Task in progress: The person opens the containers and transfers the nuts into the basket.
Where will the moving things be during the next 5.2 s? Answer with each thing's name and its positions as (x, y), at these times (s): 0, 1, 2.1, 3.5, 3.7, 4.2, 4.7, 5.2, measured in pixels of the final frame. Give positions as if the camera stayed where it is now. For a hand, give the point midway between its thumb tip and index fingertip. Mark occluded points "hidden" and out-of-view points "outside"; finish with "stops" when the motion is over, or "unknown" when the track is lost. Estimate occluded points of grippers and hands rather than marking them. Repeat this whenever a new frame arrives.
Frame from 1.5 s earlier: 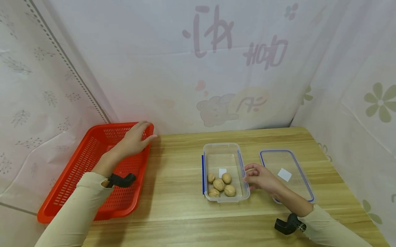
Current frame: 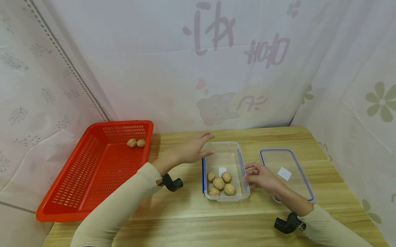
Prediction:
walnut: (226, 177) (226, 177) (227, 177) (231, 164) (230, 160) (222, 149) (208, 139) (188, 129)
left hand: (210, 144) (228, 165) (225, 180) (229, 166) (228, 161) (220, 149) (205, 139) (185, 130)

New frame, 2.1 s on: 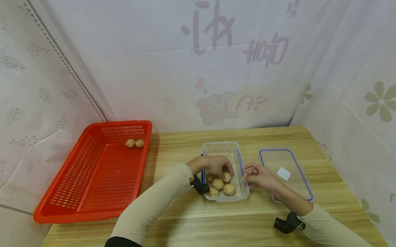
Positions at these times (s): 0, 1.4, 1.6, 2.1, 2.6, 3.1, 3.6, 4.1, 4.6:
walnut: (226, 177) (230, 164) (229, 160) (221, 148) (207, 139) (187, 129) (168, 124) (146, 125) hidden
left hand: (225, 180) (228, 165) (227, 161) (220, 149) (204, 139) (184, 129) (164, 124) (142, 125) unknown

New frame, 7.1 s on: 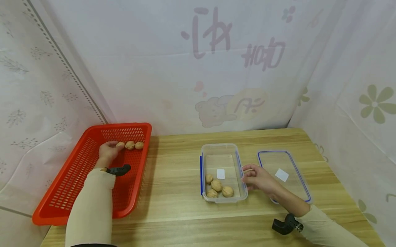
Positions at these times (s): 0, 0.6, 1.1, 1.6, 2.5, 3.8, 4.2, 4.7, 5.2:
left hand: (114, 144) (109, 139) (109, 132) (114, 127) (145, 129) (190, 144) (204, 151) (218, 159) (227, 167)

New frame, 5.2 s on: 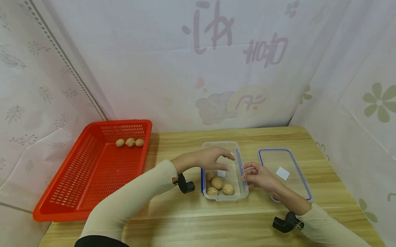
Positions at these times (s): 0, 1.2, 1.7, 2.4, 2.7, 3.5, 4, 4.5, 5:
walnut: (228, 189) (228, 189) (230, 190) (232, 186) (233, 181) (233, 167) (229, 154) (220, 141) (207, 134)
left hand: (227, 166) (229, 189) (228, 194) (230, 190) (231, 184) (232, 169) (230, 155) (218, 142) (205, 136)

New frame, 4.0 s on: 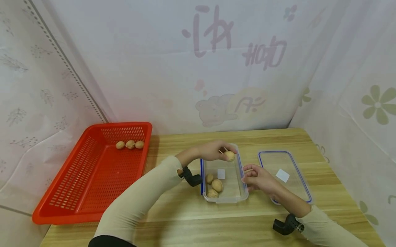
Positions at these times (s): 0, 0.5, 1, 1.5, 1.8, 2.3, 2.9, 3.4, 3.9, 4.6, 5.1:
walnut: (229, 156) (219, 143) (206, 136) (190, 133) (179, 132) (162, 131) (143, 134) (135, 141) (134, 147) (138, 153) (138, 153)
left hand: (229, 157) (218, 144) (205, 137) (188, 135) (178, 134) (160, 132) (141, 134) (132, 140) (132, 147) (134, 154) (134, 154)

